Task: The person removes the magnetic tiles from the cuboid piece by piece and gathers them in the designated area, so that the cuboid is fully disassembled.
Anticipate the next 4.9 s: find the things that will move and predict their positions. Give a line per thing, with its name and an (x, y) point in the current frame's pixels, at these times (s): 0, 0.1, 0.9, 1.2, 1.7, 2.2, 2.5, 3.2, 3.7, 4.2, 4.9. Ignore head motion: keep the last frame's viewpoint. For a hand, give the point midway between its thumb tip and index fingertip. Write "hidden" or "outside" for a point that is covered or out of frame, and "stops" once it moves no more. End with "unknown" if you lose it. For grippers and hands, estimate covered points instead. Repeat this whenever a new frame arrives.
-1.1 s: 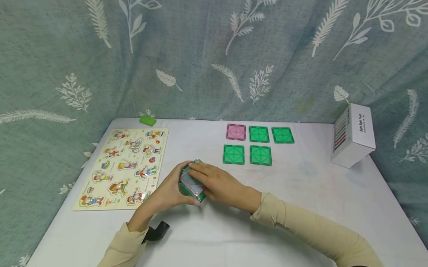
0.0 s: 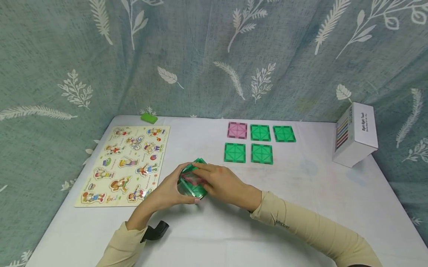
pink square magnetic tile: (193, 179) (193, 179) (195, 178) (198, 175) (206, 169) (250, 161) (269, 159) (291, 156) stops
green square magnetic tile: hidden hidden hidden (203, 164) (206, 169) (209, 173) stops
green square magnetic tile: (188, 189) (188, 189) (188, 190) (188, 190) (187, 189) (188, 190) (188, 190) (188, 191) (198, 197) (199, 199) (199, 201)
green square magnetic tile: (190, 170) (190, 170) (190, 170) (190, 170) (189, 171) (191, 172) (191, 172) (190, 172) (190, 179) stops
right hand: (189, 177) (188, 177) (189, 177) (190, 176) (200, 170) (245, 145) (264, 144) (291, 146) (288, 146) (289, 147) (287, 149)

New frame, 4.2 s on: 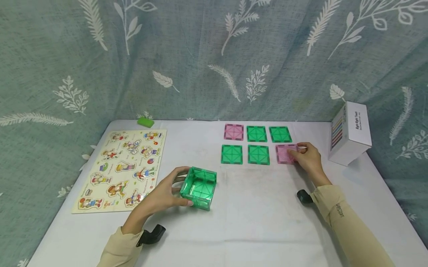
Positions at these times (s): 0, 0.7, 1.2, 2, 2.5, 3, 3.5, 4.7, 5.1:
right hand: (285, 147) (283, 150) (283, 151) (283, 145) (247, 146) (213, 157) (196, 170) (187, 180) (187, 180)

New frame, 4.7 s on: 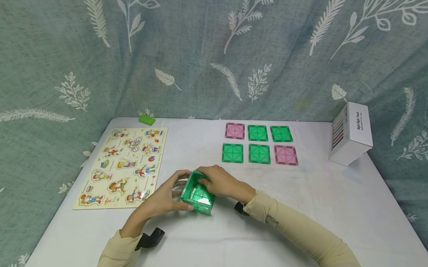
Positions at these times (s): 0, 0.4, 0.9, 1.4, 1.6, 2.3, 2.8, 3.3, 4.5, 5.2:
green square magnetic tile: (201, 179) (201, 179) (202, 177) (203, 176) (205, 174) (211, 173) (220, 172) (227, 170) (233, 176) (232, 178)
right hand: (188, 178) (188, 178) (189, 177) (190, 176) (192, 175) (199, 173) (208, 171) (220, 164) (222, 169) (222, 170)

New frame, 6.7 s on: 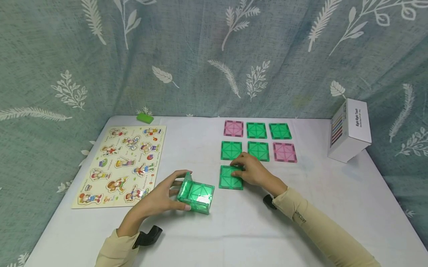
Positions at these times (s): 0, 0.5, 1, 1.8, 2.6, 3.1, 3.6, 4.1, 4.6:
right hand: (222, 170) (223, 168) (213, 170) (188, 202) (187, 209) (188, 210) stops

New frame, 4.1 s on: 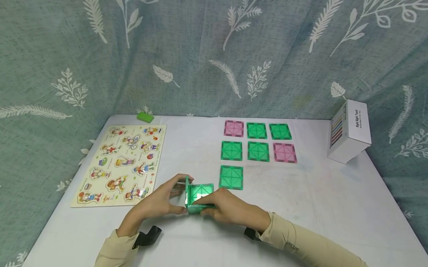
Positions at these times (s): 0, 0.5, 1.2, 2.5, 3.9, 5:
green square magnetic tile: (199, 208) (200, 209) (203, 216) (255, 175) (261, 176) (262, 176)
right hand: (189, 209) (190, 210) (191, 217) (245, 174) (249, 180) (250, 180)

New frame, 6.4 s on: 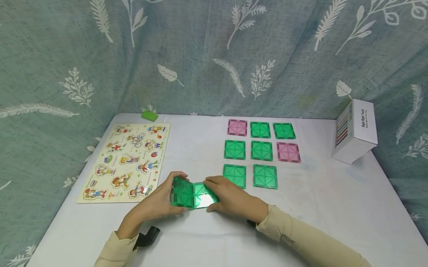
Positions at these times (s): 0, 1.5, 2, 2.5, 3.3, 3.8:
green square magnetic tile: (183, 193) (183, 194) (188, 195) (205, 200) (228, 211) (230, 210)
green square magnetic tile: (205, 195) (209, 200) (237, 194) (281, 185) (293, 176) (292, 176)
left hand: (180, 192) (177, 194) (183, 196) (201, 199) (222, 211) (225, 211)
right hand: (197, 195) (200, 199) (227, 194) (272, 185) (282, 178) (280, 176)

